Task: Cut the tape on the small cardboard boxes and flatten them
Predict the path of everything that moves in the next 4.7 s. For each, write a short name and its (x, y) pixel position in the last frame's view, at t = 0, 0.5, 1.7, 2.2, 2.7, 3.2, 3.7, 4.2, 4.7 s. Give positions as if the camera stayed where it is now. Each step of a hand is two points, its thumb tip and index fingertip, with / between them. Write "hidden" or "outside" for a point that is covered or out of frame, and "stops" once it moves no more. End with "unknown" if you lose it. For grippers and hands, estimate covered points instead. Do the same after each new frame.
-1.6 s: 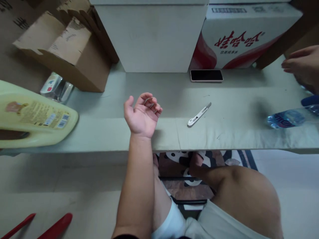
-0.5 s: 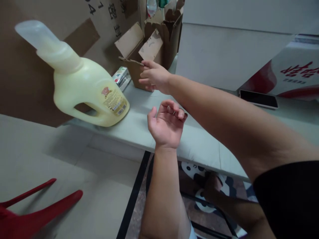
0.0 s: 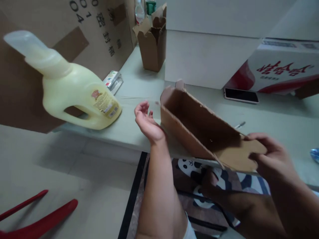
small brown cardboard box with yellowish tape: (202, 129) (222, 135) (237, 140) (219, 117) (225, 106) (237, 116) (208, 135) (199, 139) (205, 140)
white utility knife: (240, 125) (240, 125) (240, 125) (240, 125) (240, 125) (240, 125) (240, 125) (240, 125) (239, 133)
left hand: (136, 112)/(144, 106) (179, 99)/(197, 103) (226, 114)/(220, 109) (194, 105)/(194, 103) (204, 107)/(201, 114) (220, 136)/(210, 143) (188, 107)/(188, 97) (200, 109)/(204, 108) (216, 118)/(209, 108)
right hand: (240, 147)/(244, 139) (272, 165)/(286, 144) (305, 163)/(280, 151) (271, 145)/(254, 136) (257, 171)/(262, 138) (280, 160)/(266, 143) (256, 182)/(254, 173) (229, 145)/(228, 131) (237, 142)/(234, 141)

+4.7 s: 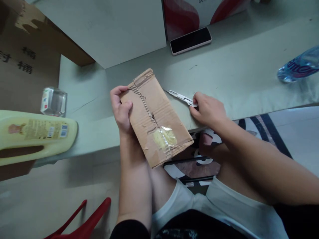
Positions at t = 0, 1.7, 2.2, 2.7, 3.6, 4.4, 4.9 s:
small brown cardboard box with yellowish tape: (157, 119) (164, 101) (164, 102) (163, 103) (155, 117) (155, 114) (167, 98)
white utility knife: (182, 98) (226, 126) (250, 119) (249, 100) (204, 90) (202, 90) hidden
left hand: (132, 100)/(124, 91) (133, 92)/(128, 90) (132, 90)/(127, 90) (117, 90)/(127, 87) (95, 103)/(107, 107) (95, 102)/(110, 105) (111, 90)/(128, 95)
right hand: (193, 106)/(193, 104) (243, 142)/(230, 134) (275, 125)/(246, 109) (247, 105)/(243, 84) (201, 113)/(201, 98) (197, 117)/(185, 108) (210, 113)/(210, 79)

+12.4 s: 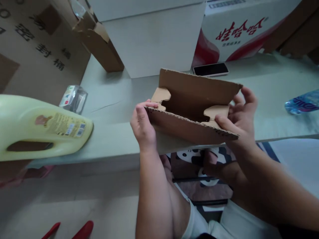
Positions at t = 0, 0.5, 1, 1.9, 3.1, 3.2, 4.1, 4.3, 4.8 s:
small brown cardboard box with clear tape: (192, 110) (197, 115) (192, 117) (209, 106) (205, 117) (208, 118) (248, 123) (249, 125) (239, 123)
white utility knife: (223, 117) (223, 117) (223, 117) (223, 117) (229, 105) (227, 105) outside outside outside
left hand: (134, 106)/(153, 108) (168, 95)/(164, 97) (166, 103)/(168, 98) (201, 133)/(203, 143) (199, 115)/(199, 107) (201, 115)/(201, 107) (253, 116)/(237, 107) (252, 122)/(238, 112) (255, 123)/(235, 112)
right hand: (214, 116)/(236, 88) (233, 115)/(229, 111) (246, 117)/(242, 103) (256, 122)/(248, 113) (231, 119)/(227, 113) (231, 119)/(227, 112) outside outside outside

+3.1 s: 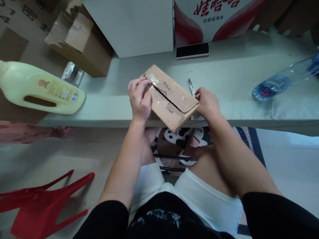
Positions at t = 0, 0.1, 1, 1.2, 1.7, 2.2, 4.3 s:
small brown cardboard box with clear tape: (168, 98) (170, 99) (198, 104) (196, 105) (192, 103) (191, 103) (167, 105)
white utility knife: (192, 88) (190, 88) (221, 74) (205, 84) (202, 88) (200, 88) (194, 95)
left hand: (149, 92)/(151, 85) (150, 91)/(152, 85) (183, 94)/(180, 87) (177, 98)/(178, 91) (176, 98)/(177, 91) (176, 97)/(177, 93) (123, 110)/(136, 101)
right hand: (193, 102)/(193, 97) (192, 102)/(193, 96) (217, 84)/(217, 74) (206, 90)/(200, 84) (210, 91)/(205, 88) (206, 91)/(200, 90) (208, 81)/(189, 88)

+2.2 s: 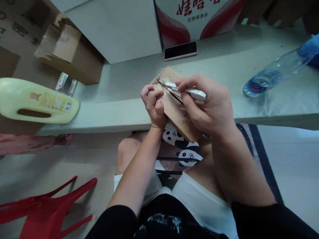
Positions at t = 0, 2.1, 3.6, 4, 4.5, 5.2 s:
small brown cardboard box with clear tape: (177, 106) (153, 109) (153, 77) (162, 76) outside hidden
left hand: (159, 102)/(163, 96) (109, 118)/(122, 107) (111, 78)/(126, 77) (122, 75)/(132, 74) (113, 81)/(120, 80) (109, 83)/(114, 82)
right hand: (184, 95)/(177, 94) (190, 83)/(175, 91) (205, 73)/(205, 71) (194, 82)/(194, 85) (244, 55)/(249, 70) unknown

